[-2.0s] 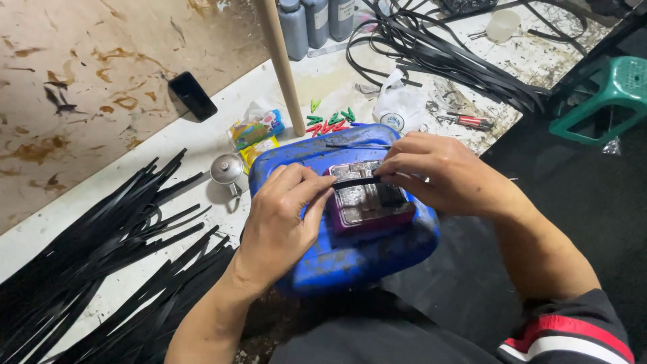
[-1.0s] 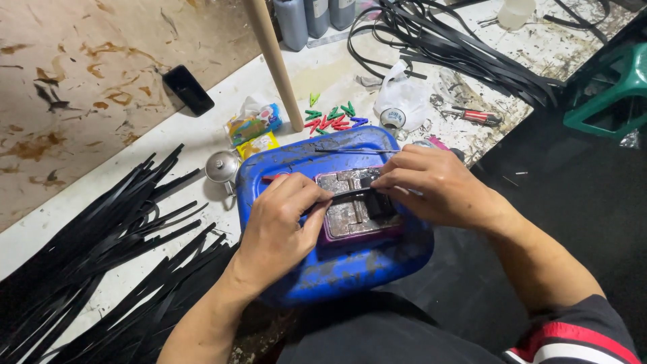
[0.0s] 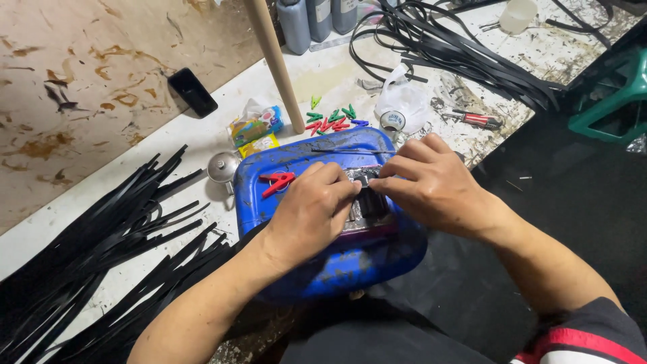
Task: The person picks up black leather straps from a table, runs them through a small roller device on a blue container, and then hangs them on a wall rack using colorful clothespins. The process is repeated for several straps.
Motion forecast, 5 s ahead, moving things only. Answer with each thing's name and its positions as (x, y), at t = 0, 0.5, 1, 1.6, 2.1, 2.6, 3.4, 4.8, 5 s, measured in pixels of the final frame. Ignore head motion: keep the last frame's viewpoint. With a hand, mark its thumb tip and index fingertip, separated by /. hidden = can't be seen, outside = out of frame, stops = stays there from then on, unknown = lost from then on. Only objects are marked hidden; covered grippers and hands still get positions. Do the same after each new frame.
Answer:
black leather strap: (365, 186) (369, 186) (376, 189) (381, 188) (376, 192) (369, 192) (377, 192) (368, 193) (383, 192)
right hand: (381, 183)/(381, 188) (382, 184)/(386, 189) (394, 184)/(400, 189) (404, 186)/(410, 188) (393, 188)/(399, 191) (386, 188)/(390, 189) (398, 190)/(401, 191) (385, 193)/(389, 194) (411, 192)/(416, 194)

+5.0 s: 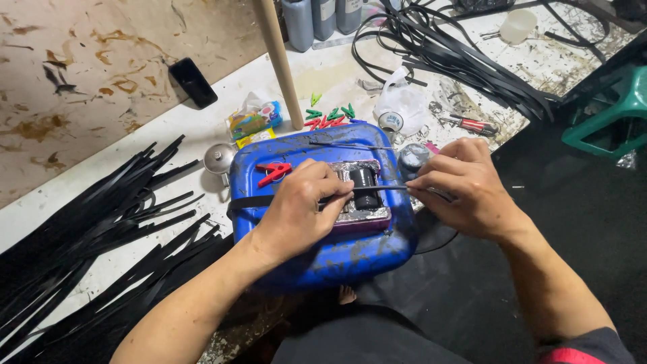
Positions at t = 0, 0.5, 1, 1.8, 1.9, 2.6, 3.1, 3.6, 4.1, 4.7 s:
black leather strap: (379, 187) (378, 186) (371, 188) (378, 190) (364, 190) (379, 191) (372, 192) (368, 192) (370, 192) (375, 190)
right hand: (407, 188)/(411, 190) (403, 189)/(409, 190) (393, 189)/(398, 190) (404, 192)/(409, 192) (380, 190)/(386, 192) (406, 193)/(413, 195) (390, 190)/(396, 193) (381, 190)/(388, 192) (385, 189)/(392, 192) (392, 187)/(396, 189)

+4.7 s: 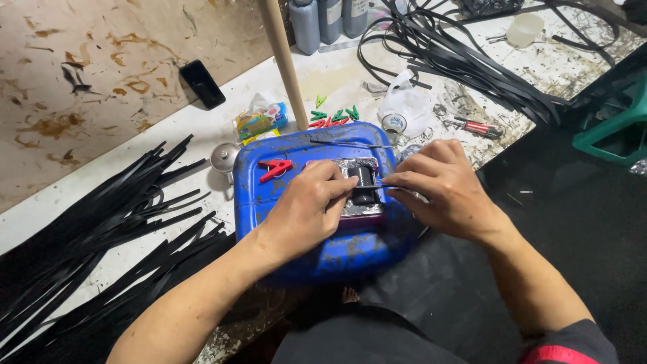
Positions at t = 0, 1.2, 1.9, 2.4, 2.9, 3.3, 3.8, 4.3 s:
black leather strap: (372, 187) (424, 188) (418, 242) outside outside outside outside outside
left hand: (348, 190)/(360, 187) (401, 241)/(409, 177) (392, 261)/(379, 272) outside outside outside outside outside
right hand: (389, 184)/(393, 186) (433, 182)/(436, 190) (431, 248)/(432, 246) outside outside outside outside outside

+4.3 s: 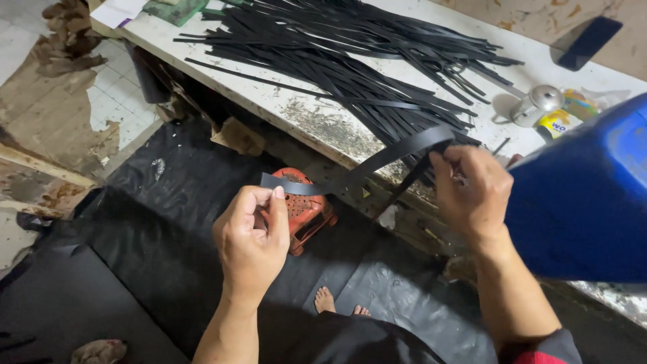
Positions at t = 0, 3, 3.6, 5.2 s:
black leather strap: (430, 138) outside outside outside
left hand: (277, 192)/(274, 208) outside outside outside
right hand: (438, 156)/(447, 163) outside outside unknown

